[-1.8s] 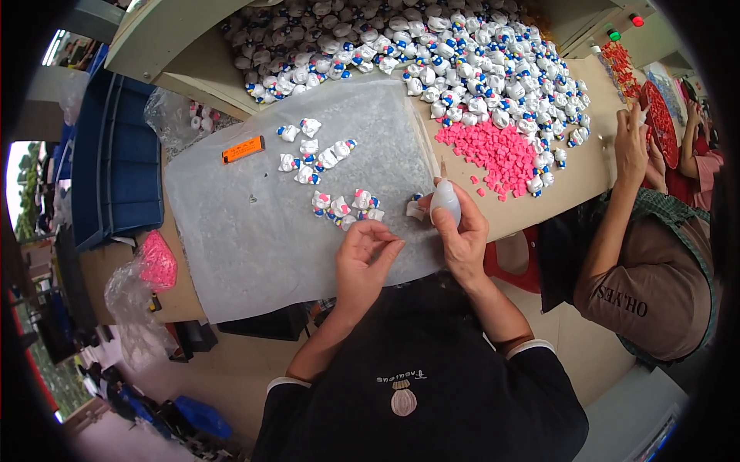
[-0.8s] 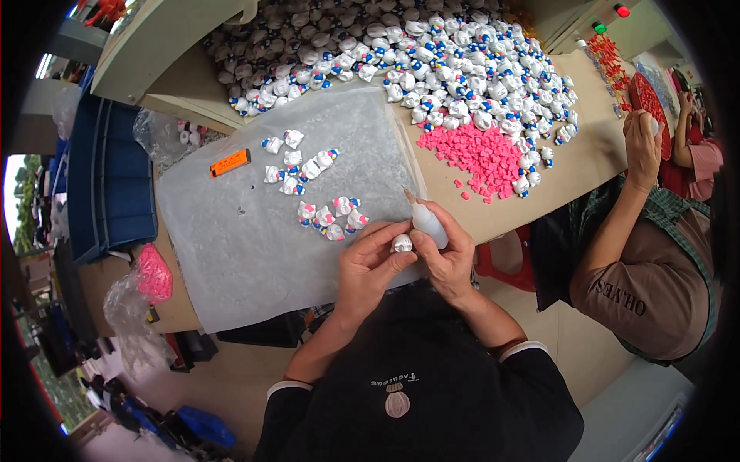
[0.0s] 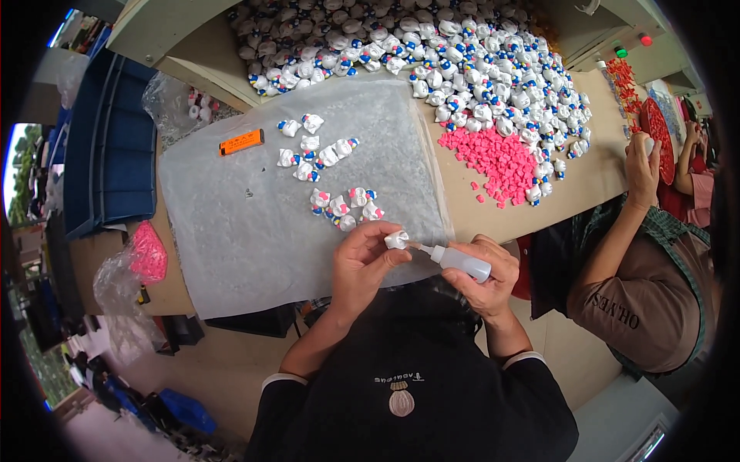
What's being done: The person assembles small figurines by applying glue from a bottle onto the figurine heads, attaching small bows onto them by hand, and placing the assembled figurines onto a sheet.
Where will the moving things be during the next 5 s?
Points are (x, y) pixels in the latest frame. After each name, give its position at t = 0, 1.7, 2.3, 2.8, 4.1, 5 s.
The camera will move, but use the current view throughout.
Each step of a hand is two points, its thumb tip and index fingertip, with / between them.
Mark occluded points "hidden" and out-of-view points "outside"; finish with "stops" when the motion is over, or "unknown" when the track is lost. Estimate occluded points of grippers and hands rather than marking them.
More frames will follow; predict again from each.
translucent glue bottle: (462, 263) (420, 197) (420, 197) (420, 197) (461, 235) (444, 264)
white and blue cat figurine: (397, 240) (400, 250) (410, 250) (411, 250) (406, 229) (406, 229)
white and blue cat figurine: (327, 157) (327, 157) (327, 157) (327, 157) (352, 213) (378, 240)
left hand: (404, 252)/(396, 227) (400, 260)/(397, 239) (415, 262)/(405, 241) (411, 264)/(411, 238) (358, 220)/(341, 196) (389, 253)/(376, 229)
right hand: (440, 270)/(453, 244) (476, 194)/(484, 183) (431, 251)/(427, 239) (428, 260)/(428, 248) (440, 246)/(456, 214) (426, 273)/(435, 242)

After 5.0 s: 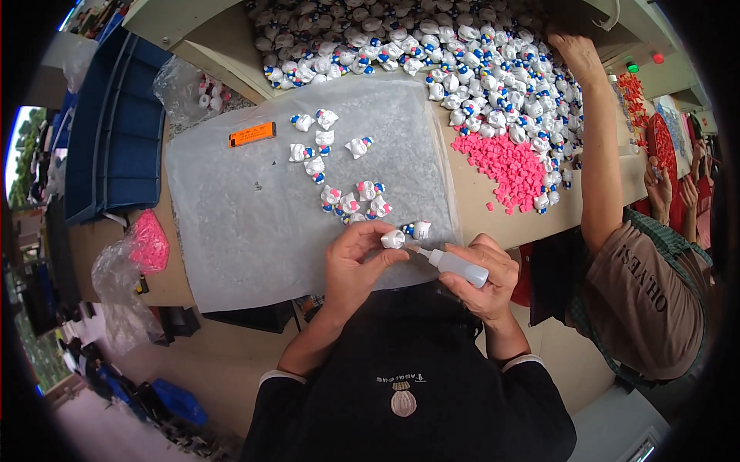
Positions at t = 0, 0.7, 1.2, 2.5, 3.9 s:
translucent glue bottle: (460, 268) (468, 270) (463, 233) (430, 189) (430, 189)
white and blue cat figurine: (393, 239) (403, 239) (394, 241) (304, 239) (343, 234)
left hand: (404, 253)/(393, 228) (411, 252)/(402, 227) (398, 253)/(390, 228) (302, 249)/(299, 229) (337, 241)/(334, 218)
right hand: (441, 276)/(452, 246) (445, 275)/(458, 245) (446, 246)/(457, 217) (365, 245)/(360, 239) (419, 273)/(417, 264)

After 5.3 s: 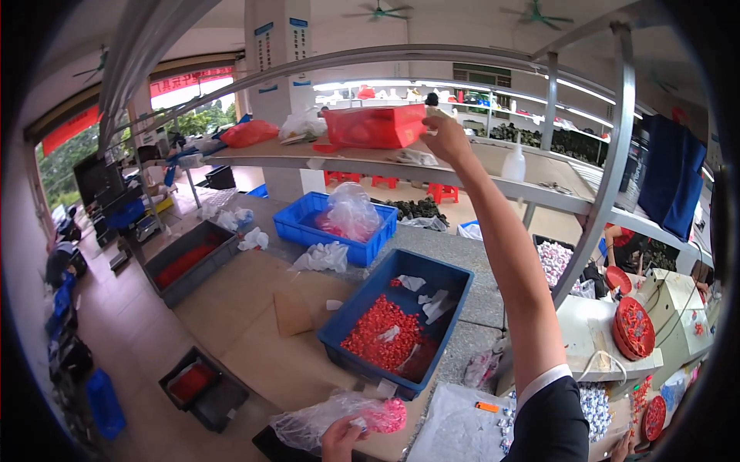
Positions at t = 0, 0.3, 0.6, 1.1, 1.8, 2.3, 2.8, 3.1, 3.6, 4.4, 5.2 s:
white and blue cat figurine: (358, 425) (357, 414) (356, 403) (419, 436) (479, 449) outside outside outside outside outside (533, 447)
crumpled white cloth: (415, 157) (415, 116) (422, 349) (459, 379) (452, 388) stops
left hand: (355, 426)/(357, 421) (313, 444)/(311, 436) (351, 409)/(349, 394) (412, 438)/(415, 428) (474, 451)/(477, 442) outside/(520, 461) outside outside outside outside (513, 448)/(515, 442)
right hand: (420, 135)/(419, 125) (424, 126)/(424, 128) (436, 325)/(429, 322) (459, 377)/(464, 372) outside (551, 456)/(554, 453) outside outside outside outside (536, 449)/(545, 439)

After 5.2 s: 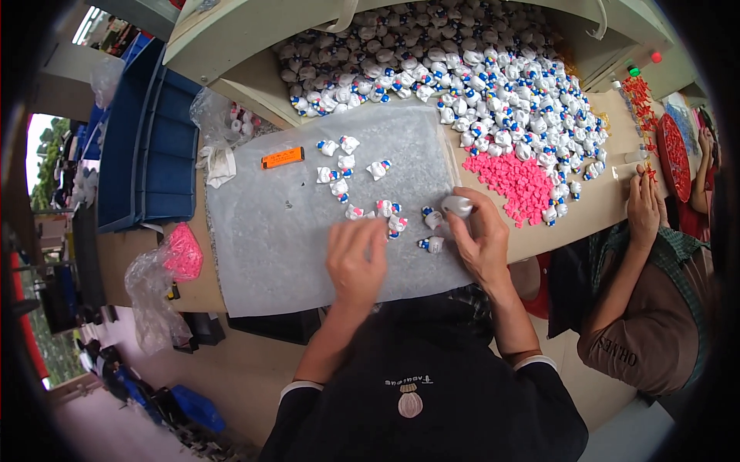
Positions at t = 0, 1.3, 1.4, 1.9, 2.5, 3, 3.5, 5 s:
translucent glue bottle: (457, 206) (442, 275) (443, 276) (443, 274) (468, 238) (445, 202) stops
white and blue cat figurine: (340, 189) (387, 257) (386, 256) (388, 255) (384, 260) (403, 268) (416, 268) (379, 260)
small pink bow: hidden hidden hidden hidden hidden hidden (510, 225) (386, 261)
left hand: (382, 229)/(375, 216) (405, 268)/(387, 247) (404, 267)/(387, 247) (405, 266)/(387, 245) (400, 273)/(386, 250) (406, 277)/(402, 256) (418, 278)/(415, 256) (381, 269)/(376, 253)
right hand: (447, 218)/(457, 193) (425, 287)/(435, 255) (426, 287)/(435, 255) (429, 284)/(436, 255) (453, 250)/(462, 221) (486, 223)/(494, 211) (515, 230)/(519, 225) (433, 269)/(437, 258)

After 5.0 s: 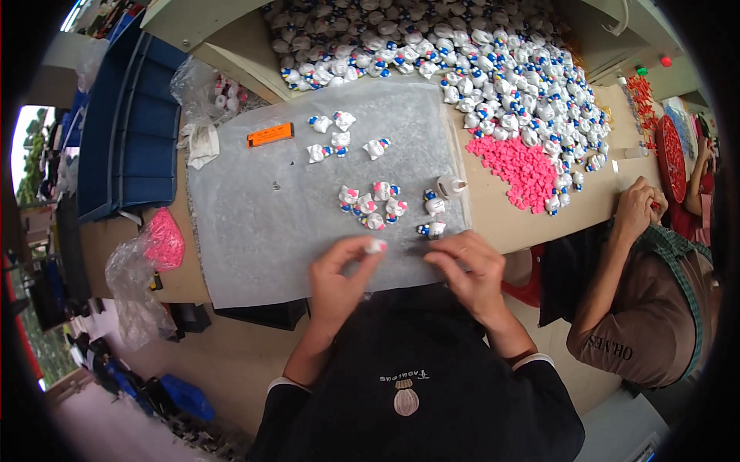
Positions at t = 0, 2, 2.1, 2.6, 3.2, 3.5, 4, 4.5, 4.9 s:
translucent glue bottle: (449, 186) (459, 263) (461, 263) (446, 184) stops
white and blue cat figurine: (373, 246) (297, 192) stops
white and blue cat figurine: (318, 152) (390, 244) (391, 244) (405, 254) (416, 256) (422, 254) (428, 261) (424, 258) (409, 256)
small pink bow: hidden hidden hidden hidden (514, 214) (492, 227) (435, 265) (430, 262) hidden
left hand: (376, 255)/(370, 239) (395, 258)/(389, 233) (395, 258)/(388, 233) (406, 267)/(401, 243) (414, 269)/(411, 247) (419, 265)/(416, 242) (422, 272)/(427, 248) (421, 270)/(423, 247) (408, 267)/(409, 245)
right hand: (432, 257)/(437, 245) (441, 272)/(450, 242) (445, 269)/(454, 239) (445, 201)/(454, 176) (514, 219)/(520, 212) (497, 233)/(501, 226) (443, 267)/(444, 259) (438, 267)/(437, 257) (424, 268)/(423, 258)

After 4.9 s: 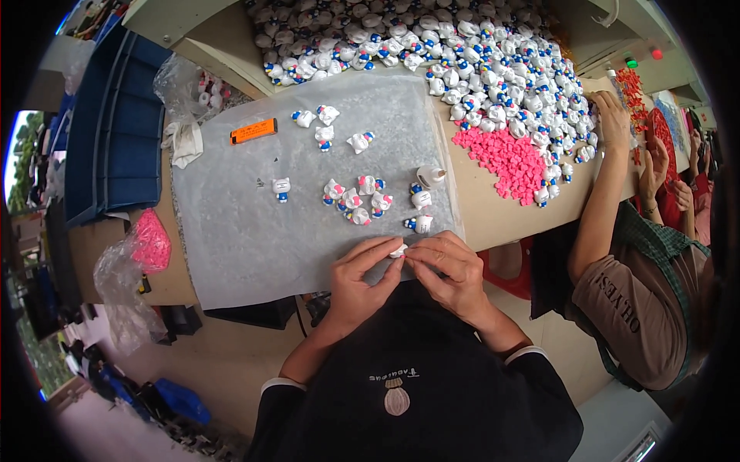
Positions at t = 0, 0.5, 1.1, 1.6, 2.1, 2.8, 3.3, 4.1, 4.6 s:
translucent glue bottle: (429, 177) (429, 177) (459, 186) (458, 194) (460, 249) (457, 250) (458, 251) (425, 198) (428, 197)
white and blue cat figurine: (398, 251) (323, 205) hidden hidden hidden hidden hidden hidden hidden
white and blue cat figurine: (324, 136) (324, 136) (324, 136) (335, 136) (389, 228) (388, 230) (388, 230) (392, 238) (384, 230)
bunch of cat figurines with pink bows: (357, 198) (357, 198) (339, 190) (301, 185) stops
left hand: (397, 262)/(397, 239) (333, 221)/(319, 203) (387, 203)/(384, 189) (341, 144)/(327, 128) (396, 239)/(389, 217) (398, 242)/(389, 221) (396, 242)/(386, 221) (393, 245)/(388, 226) (385, 239)/(383, 224)
right hand: (414, 262)/(412, 252) (437, 222)/(458, 198) (453, 197)/(463, 182) (452, 198)/(458, 176) (437, 255)/(450, 225) (436, 260)/(444, 230) (435, 259)/(443, 229) (418, 210)/(429, 186) (458, 214)/(471, 192)

